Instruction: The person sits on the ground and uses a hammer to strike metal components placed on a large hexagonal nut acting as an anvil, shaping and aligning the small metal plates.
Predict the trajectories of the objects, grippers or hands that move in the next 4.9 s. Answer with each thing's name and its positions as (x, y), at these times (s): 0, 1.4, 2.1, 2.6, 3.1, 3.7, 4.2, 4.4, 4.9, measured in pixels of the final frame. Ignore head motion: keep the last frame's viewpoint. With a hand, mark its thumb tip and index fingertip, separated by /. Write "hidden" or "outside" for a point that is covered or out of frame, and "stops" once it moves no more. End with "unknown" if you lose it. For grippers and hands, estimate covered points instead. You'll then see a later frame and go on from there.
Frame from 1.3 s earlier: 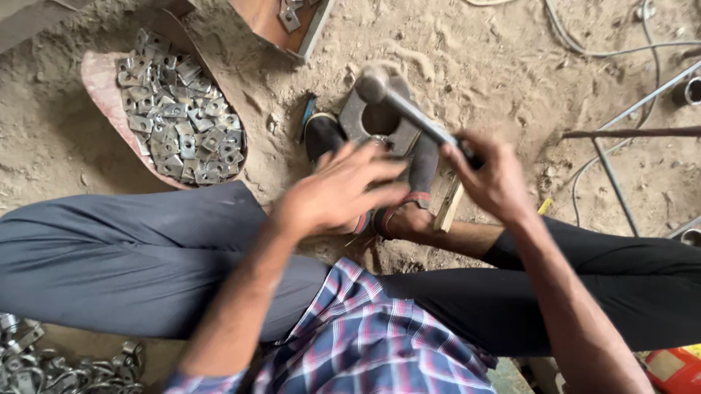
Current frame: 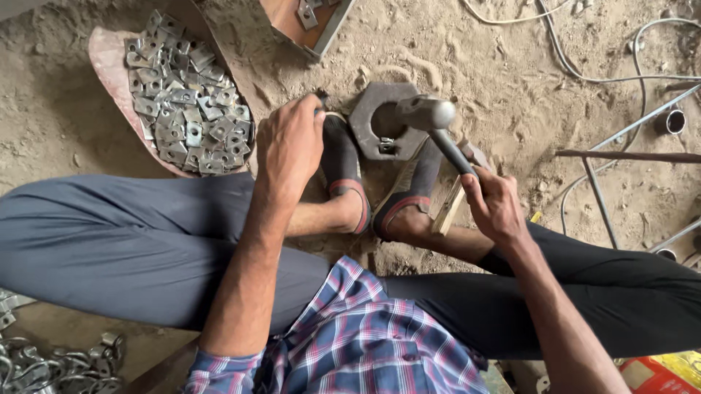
hammer with dark metal handle: (449, 150) (495, 131) (433, 69) (419, 87) (417, 84) (410, 112) (420, 117) (430, 110) (403, 122)
small metal plate with hole: (387, 144) (380, 80) (381, 83) (380, 96) (381, 95) (372, 96) (376, 89) (376, 97) hidden
left hand: (324, 116)/(315, 113) (384, 85)/(392, 74) (378, 111)/(347, 39) (371, 113)/(350, 44) (371, 113)/(352, 47) (367, 115)/(348, 42) (369, 111)/(377, 78) stops
right hand: (463, 175)/(468, 192) (502, 168)/(478, 183) (454, 107)/(446, 77) (439, 117)/(429, 88) (440, 128)/(440, 92) (426, 158)/(433, 117) (430, 147)/(421, 142) (438, 143)/(428, 144) (416, 152)/(419, 148)

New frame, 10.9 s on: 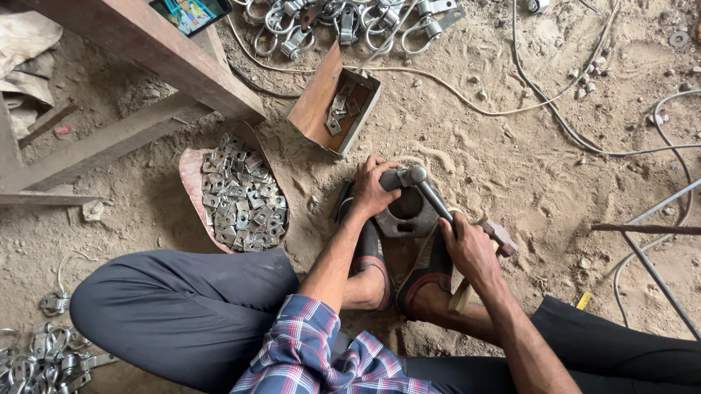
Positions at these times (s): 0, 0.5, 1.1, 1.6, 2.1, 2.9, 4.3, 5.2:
hammer with dark metal handle: (434, 201) (434, 200) (436, 201) (443, 198) (444, 198) (456, 198) (448, 205) (435, 199)
left hand: (399, 194)/(399, 167) (400, 193)/(399, 167) (401, 194)/(400, 167) (398, 191)/(400, 168) (401, 191)/(401, 168) (401, 192)/(403, 169) (406, 163)/(407, 156) (401, 195)/(400, 171)
right hand: (443, 223)/(453, 226) (443, 223)/(453, 225) (443, 222)/(453, 224) (451, 220)/(461, 233) (452, 217)/(459, 233) (458, 219)/(461, 227) (457, 224)/(459, 235) (445, 218)/(451, 229)

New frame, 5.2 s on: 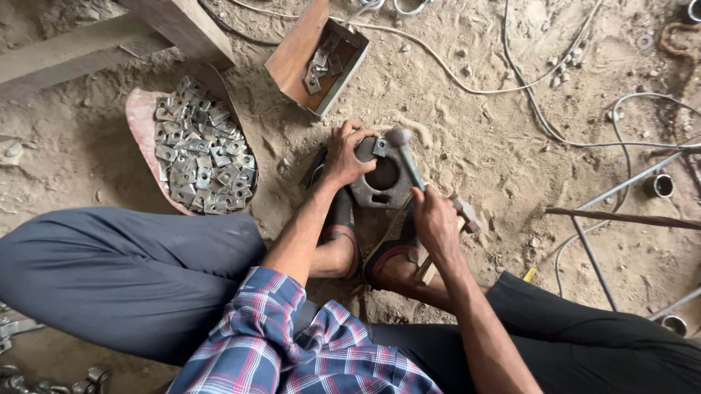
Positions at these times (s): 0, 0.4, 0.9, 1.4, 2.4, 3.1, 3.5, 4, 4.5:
hammer with dark metal handle: (412, 169) (429, 169) (428, 161) (400, 201) (414, 198) stops
small metal plate with hole: (380, 147) (381, 148) (381, 145) (378, 116) (398, 194) (398, 194) (395, 196) (399, 195) (395, 189)
left hand: (375, 162)/(376, 137) (373, 163)/(375, 139) (382, 159)/(375, 137) (364, 112)/(380, 109) (397, 187)/(397, 188) (394, 191)/(393, 190) (392, 191)/(392, 190) (395, 193)/(393, 192) (385, 186)/(387, 183)
right hand: (419, 189)/(422, 200) (429, 191)/(432, 192) (432, 187)/(439, 199) (406, 211)/(415, 225) (398, 202)/(400, 194) (397, 204)/(403, 191) (396, 202)/(399, 191) (399, 199)/(395, 197) (401, 200)/(402, 187)

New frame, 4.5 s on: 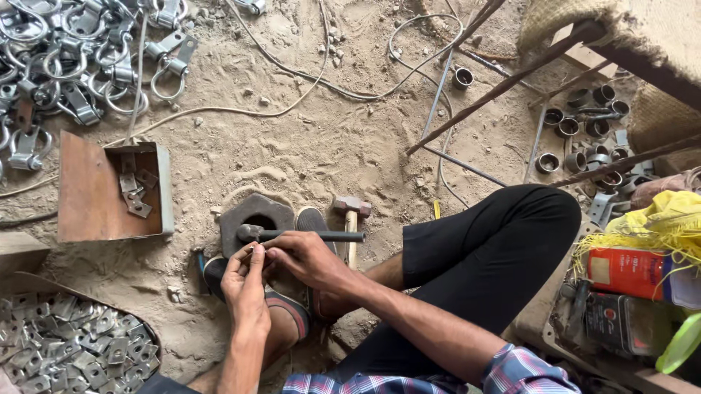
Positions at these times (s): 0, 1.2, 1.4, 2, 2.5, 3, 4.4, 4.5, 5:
hammer with dark metal handle: (298, 235) (298, 235) (298, 235) (298, 235) (277, 238) (275, 242) (274, 240) (276, 239) (282, 239)
small metal plate with hole: (263, 248) (253, 244) (254, 242) (247, 247) hidden hidden hidden hidden hidden
left hand: (256, 251)/(258, 245) (247, 249)/(261, 242) (250, 248)/(258, 242) (243, 250)/(247, 245) (179, 252)/(197, 239) (174, 259)/(175, 250) (71, 340)/(48, 358) (66, 346)/(47, 359) (133, 290)/(131, 291)
right hand: (269, 257)/(263, 245) (263, 256)/(257, 237) (267, 249)/(262, 236) (263, 246)/(283, 252) (257, 250)/(268, 255) (265, 261)/(261, 243) (269, 262)/(269, 241) stops

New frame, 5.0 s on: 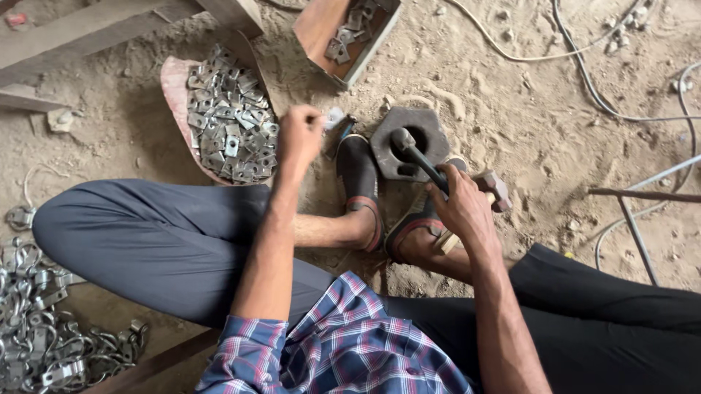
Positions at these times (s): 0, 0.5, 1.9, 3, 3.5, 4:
hammer with dark metal handle: (434, 175) (440, 182) (440, 182) (422, 172) (343, 124) (366, 124)
hammer with wooden handle: (476, 209) (476, 209) (481, 188) (483, 194) (456, 150) (412, 146)
small metal plate with hole: (332, 117) (400, 118) (388, 122) (388, 122) (388, 122) hidden
left hand: (324, 115)/(322, 114) (395, 120)/(395, 118) (420, 185)/(420, 165) (431, 181)/(421, 198) (341, 145)/(330, 155) (344, 139)/(346, 167)
right hand: (427, 187)/(440, 169) (523, 195)/(508, 212) (479, 187)/(473, 193) (462, 189)/(474, 195) (450, 165)/(451, 168) (406, 157)/(421, 172)

